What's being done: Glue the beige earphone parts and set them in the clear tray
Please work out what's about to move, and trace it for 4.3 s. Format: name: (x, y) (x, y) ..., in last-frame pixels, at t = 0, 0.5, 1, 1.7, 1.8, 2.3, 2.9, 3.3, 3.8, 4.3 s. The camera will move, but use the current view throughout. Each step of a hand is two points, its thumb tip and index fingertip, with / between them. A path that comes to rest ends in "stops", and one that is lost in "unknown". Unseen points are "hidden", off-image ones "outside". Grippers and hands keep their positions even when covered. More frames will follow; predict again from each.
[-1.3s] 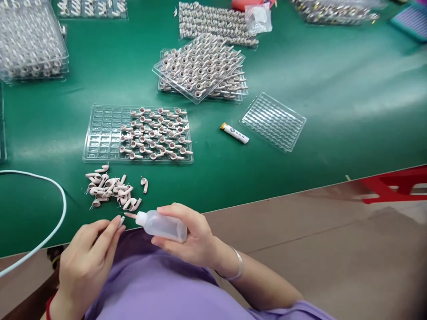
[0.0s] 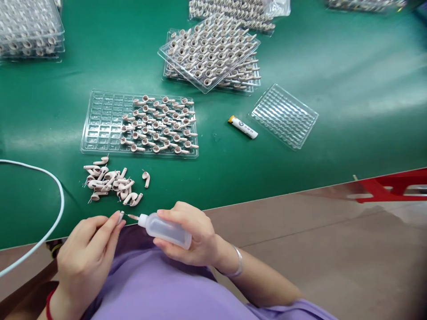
translucent glue bottle with needle tip: (165, 230) (167, 228) (144, 250) (143, 254) (142, 253) (141, 252) (139, 251) (138, 253) (145, 272) (191, 253)
beige earphone part: (121, 217) (123, 231) (128, 235) (128, 236) (128, 235) (127, 234) (127, 232) (127, 232) (109, 248) (109, 248)
left hand: (116, 226)/(121, 212) (119, 239)/(125, 227) (131, 237)/(134, 236) (133, 239)/(134, 243) (132, 238)/(134, 241) (130, 236)/(132, 235) (131, 239)/(130, 232) (133, 234)/(133, 232) (113, 255)/(113, 246) (109, 256)/(110, 247)
right hand: (157, 241)/(156, 215) (158, 239)/(157, 209) (143, 235)/(139, 236) (140, 236)/(140, 238) (140, 235)/(140, 238) (142, 233)/(140, 237) (142, 233)/(139, 236) (141, 233)/(138, 237) (132, 266)/(134, 253) (178, 238)/(183, 236)

